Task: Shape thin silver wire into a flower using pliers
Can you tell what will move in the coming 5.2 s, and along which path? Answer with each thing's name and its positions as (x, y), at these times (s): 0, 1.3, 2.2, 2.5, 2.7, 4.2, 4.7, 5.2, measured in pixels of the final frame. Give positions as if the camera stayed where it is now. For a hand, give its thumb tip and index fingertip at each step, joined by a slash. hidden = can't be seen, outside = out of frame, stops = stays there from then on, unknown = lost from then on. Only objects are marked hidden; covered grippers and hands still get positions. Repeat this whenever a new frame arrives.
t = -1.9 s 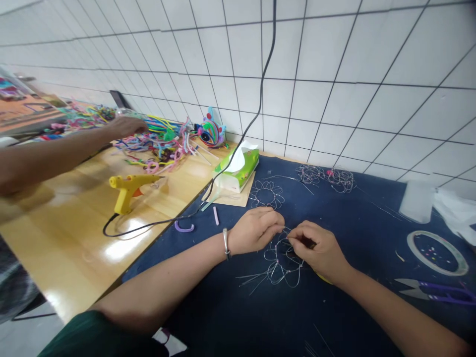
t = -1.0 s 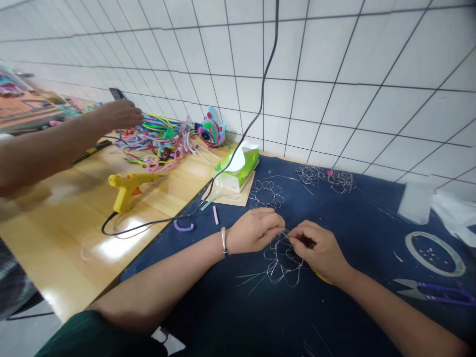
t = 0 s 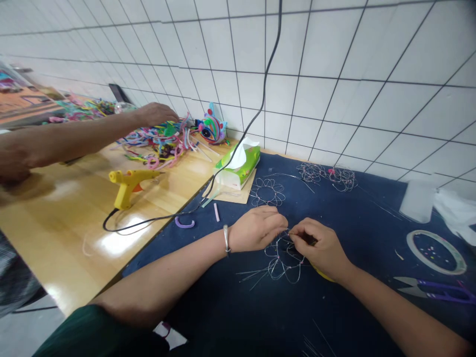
silver wire flower: (285, 256) (282, 256) (283, 242) (284, 243) (283, 244) (282, 251) (284, 251) (286, 251)
left hand: (282, 229)/(285, 231) (283, 228)/(285, 229) (266, 222)/(272, 223) (267, 224)/(274, 225) (270, 222)/(273, 224) (285, 218)/(284, 224) stops
right hand: (295, 237)/(292, 240) (294, 237)/(291, 239) (300, 232)/(296, 231) (300, 232)/(295, 230) (300, 232)/(295, 231) (297, 238)/(292, 235) (300, 241)/(295, 241) (304, 240)/(297, 239)

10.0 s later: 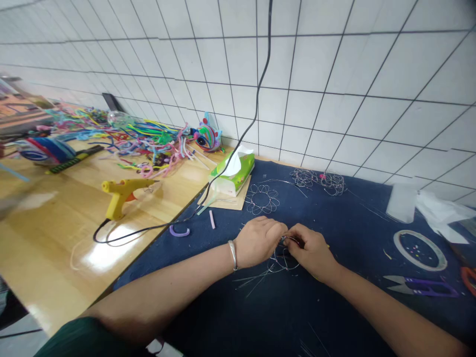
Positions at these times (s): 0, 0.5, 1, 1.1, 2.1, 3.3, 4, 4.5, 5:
silver wire flower: (280, 255) (282, 253) (281, 254) (281, 254) (280, 255) (281, 245) (278, 239) (285, 228) (282, 237)
yellow-handled pliers: hidden (312, 250) (312, 250) (312, 250) (312, 250) (309, 263) (326, 248) (328, 231) (317, 236)
left hand: (281, 236)/(284, 235) (283, 235)/(284, 235) (284, 236)/(284, 236) (283, 236)/(285, 237) (281, 231)/(284, 232) (275, 223)/(279, 227) (274, 219)/(280, 223) (284, 211)/(287, 214) (283, 220)/(287, 222)
right hand: (291, 241)/(287, 241) (291, 240)/(289, 238) (292, 242)/(289, 238) (292, 242)/(289, 238) (289, 244)/(287, 237) (315, 272)/(306, 248) (322, 257)/(322, 244) (324, 238)/(325, 225) (314, 243)/(315, 230)

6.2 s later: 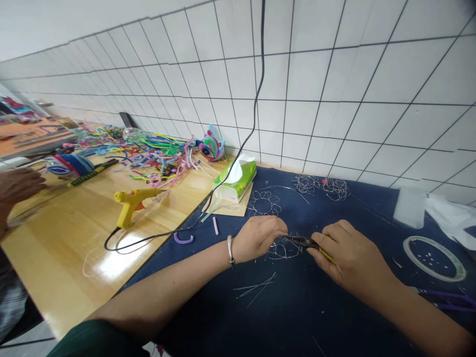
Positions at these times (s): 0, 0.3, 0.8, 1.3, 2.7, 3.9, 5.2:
silver wire flower: (282, 247) (282, 247) (282, 249) (282, 250) (285, 254) (287, 259) (288, 260)
left hand: (281, 233)/(286, 235) (281, 233)/(286, 235) (281, 234)/(287, 239) (281, 235)/(287, 239) (282, 236)/(289, 240) (281, 240)/(291, 246) (282, 243)/(292, 248)
right hand: (315, 249)/(315, 243) (315, 249)/(315, 245) (316, 251)/(316, 248) (315, 251)/(320, 249) (317, 251)/(318, 248) (320, 254)/(321, 252) (320, 255)/(322, 256)

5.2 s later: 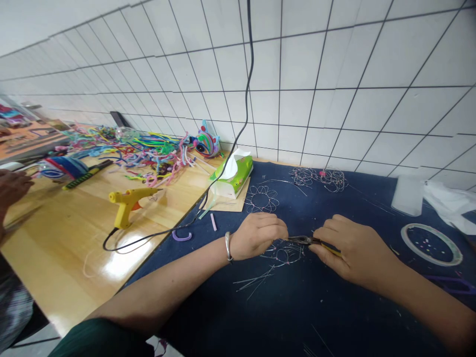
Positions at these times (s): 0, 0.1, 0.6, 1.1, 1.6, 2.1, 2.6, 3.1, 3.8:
silver wire flower: (284, 252) (284, 252) (281, 240) (281, 239) (283, 244) (285, 245) (287, 247) (290, 249) (295, 237)
yellow-handled pliers: (315, 242) (315, 242) (319, 226) (316, 229) (314, 233) (316, 227) (311, 230) (315, 227) (324, 225)
left hand: (278, 235)/(288, 240) (278, 236)/(288, 240) (275, 225)/(282, 226) (275, 223)/(279, 225) (279, 227)/(282, 228) (276, 226)/(280, 232) (279, 232)/(286, 237) (282, 234)/(290, 239) (285, 235)/(289, 239)
right hand: (316, 245)/(319, 246) (317, 246)/(320, 247) (316, 234)/(319, 228) (303, 241)/(306, 235) (302, 244)/(304, 239) (311, 233)/(310, 227) (308, 234)/(303, 241) (307, 246)/(305, 236) (312, 238)/(312, 228)

